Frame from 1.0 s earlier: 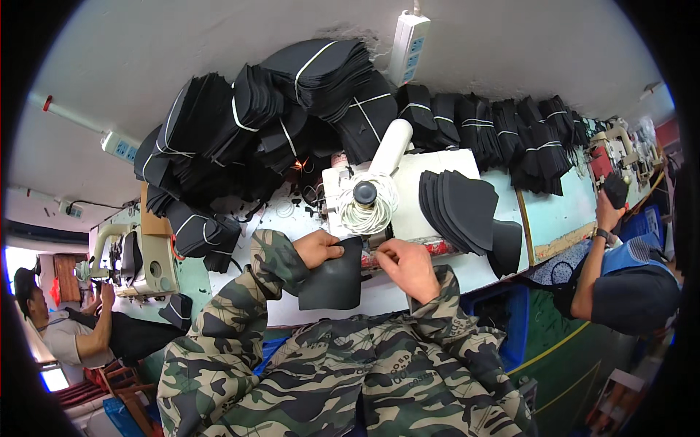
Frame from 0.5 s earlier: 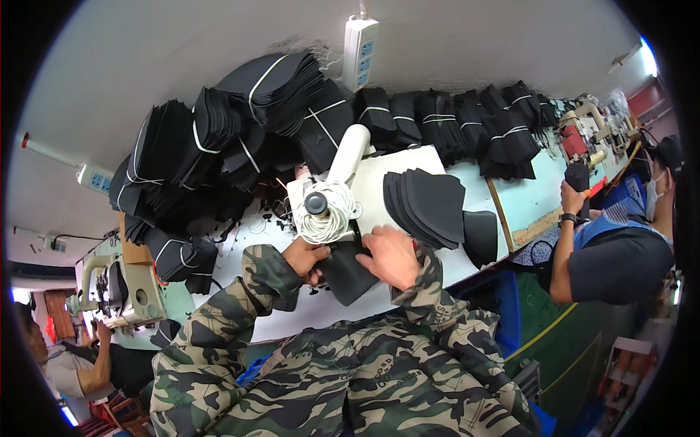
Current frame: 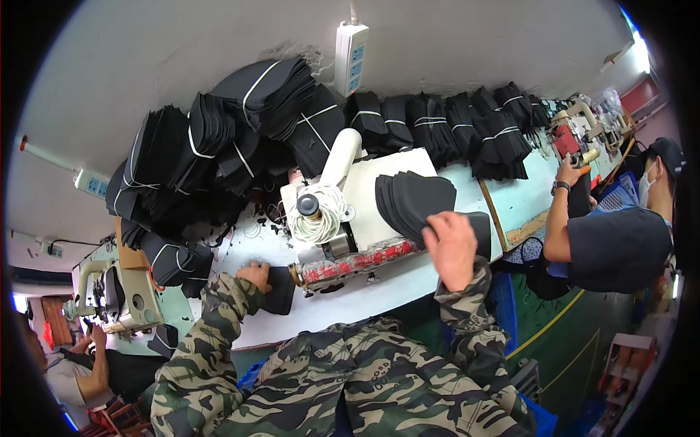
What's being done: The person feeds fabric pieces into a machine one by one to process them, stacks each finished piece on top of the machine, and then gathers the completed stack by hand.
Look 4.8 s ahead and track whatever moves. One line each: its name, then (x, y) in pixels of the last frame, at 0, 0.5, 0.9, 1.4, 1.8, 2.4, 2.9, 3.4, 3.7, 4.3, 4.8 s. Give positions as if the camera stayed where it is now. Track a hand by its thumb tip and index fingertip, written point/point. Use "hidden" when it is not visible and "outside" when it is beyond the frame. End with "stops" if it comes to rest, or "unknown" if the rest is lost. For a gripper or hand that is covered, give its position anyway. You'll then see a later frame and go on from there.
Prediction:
black fabric piece: (277, 291) (311, 305) (299, 290) (337, 279) (424, 203) (430, 209) (430, 209) (430, 209) (430, 209) hidden hidden
black fabric piece: hidden hidden hidden hidden (272, 294) (277, 304) (301, 293) (304, 290) (337, 279) (430, 202) (431, 208)
black fabric piece: hidden hidden hidden hidden hidden hidden hidden hidden hidden (280, 293) (299, 319)
left hand: (269, 282)/(261, 271) (311, 289)/(311, 287) (300, 265)/(296, 274) (322, 253)/(324, 258) (280, 256)/(273, 252) (280, 294)/(275, 289) (305, 269)/(301, 276) (309, 262)/(308, 268) (320, 259)/(325, 251) (278, 288)/(270, 271) (296, 302)/(296, 295)
right hand: (428, 232)/(433, 219) (330, 290)/(335, 287) (346, 261)/(350, 259) (351, 259)/(358, 249) (432, 237)/(432, 226) (341, 299)/(342, 287) (337, 270)/(343, 269) (350, 258)/(353, 251) (351, 259)/(358, 251) (426, 234)/(430, 222) (335, 304)/(337, 292)

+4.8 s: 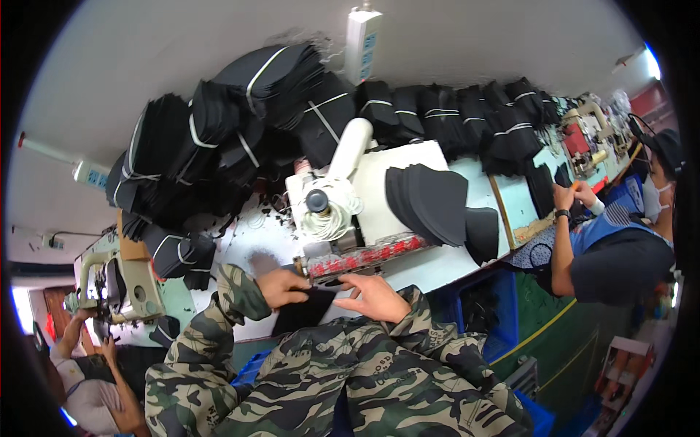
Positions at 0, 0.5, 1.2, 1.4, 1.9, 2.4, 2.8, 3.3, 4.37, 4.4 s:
black fabric piece: (303, 310) (306, 282) (329, 277) (345, 271) (452, 189) (445, 201) (445, 201) (445, 201) hidden hidden
black fabric piece: hidden hidden (287, 303) (287, 303) (284, 289) (301, 306) (310, 285) (308, 286) (446, 198) (446, 197)
left hand: (301, 294)/(301, 286) (309, 258)/(306, 265) (331, 251)/(338, 241) (330, 246)/(334, 246) (289, 268)/(279, 258) (304, 309)/(296, 301) (310, 265)/(313, 269) (310, 265)/(309, 272) (347, 273)/(351, 270) (362, 279)/(365, 271)
right hand: (341, 297)/(344, 285) (355, 260)/(357, 254) (357, 245)/(363, 233) (360, 252)/(367, 242) (448, 229)/(452, 216) (337, 301)/(338, 285) (347, 265)/(350, 262) (360, 251)/(364, 247) (449, 226)/(457, 208) (448, 220)/(459, 201)

